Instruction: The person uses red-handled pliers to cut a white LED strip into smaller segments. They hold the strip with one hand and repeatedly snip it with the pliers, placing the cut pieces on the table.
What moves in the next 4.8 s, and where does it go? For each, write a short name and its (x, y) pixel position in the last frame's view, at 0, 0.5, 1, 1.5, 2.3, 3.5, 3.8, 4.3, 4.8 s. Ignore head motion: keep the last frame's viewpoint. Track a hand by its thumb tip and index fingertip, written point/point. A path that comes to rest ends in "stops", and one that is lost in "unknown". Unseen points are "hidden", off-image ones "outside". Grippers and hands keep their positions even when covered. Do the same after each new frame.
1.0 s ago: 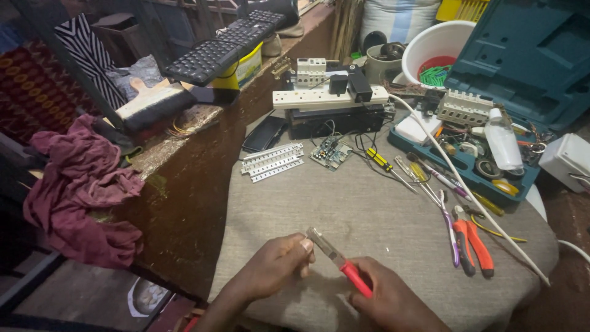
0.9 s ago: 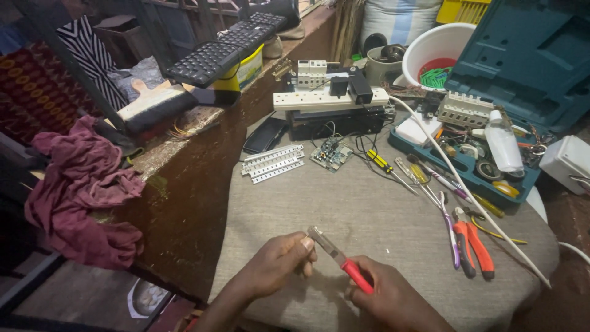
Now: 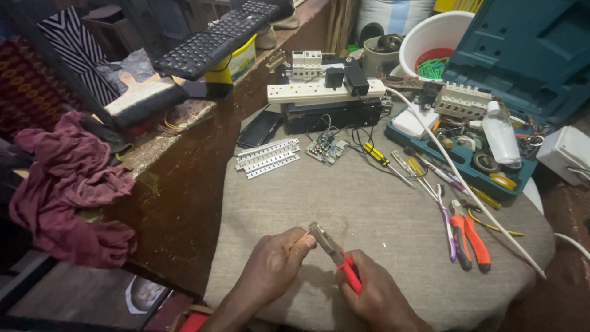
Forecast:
red-handled pliers: (341, 259) (345, 256) (341, 261) (342, 258) (393, 237) (336, 253) (334, 254) (335, 263) (333, 263)
short white LED strip: (310, 237) (306, 239) (305, 240) (306, 235) (272, 214) (295, 219) (292, 229) (296, 241) (299, 238)
left hand: (311, 239)/(310, 252) (296, 236)/(312, 258) (302, 242)/(294, 271) (303, 235)/(300, 265) (267, 218)/(284, 226) (287, 226)/(296, 242) (287, 236)/(296, 250) (296, 241)/(303, 262) (299, 236)/(291, 262)
right hand: (338, 274)/(342, 273) (343, 281)/(341, 275) (345, 285)/(343, 276) (347, 285)/(344, 274) (377, 253)/(374, 253) (357, 289)/(330, 252) (351, 291)/(329, 264) (349, 293)/(330, 270) (345, 290)/(336, 277)

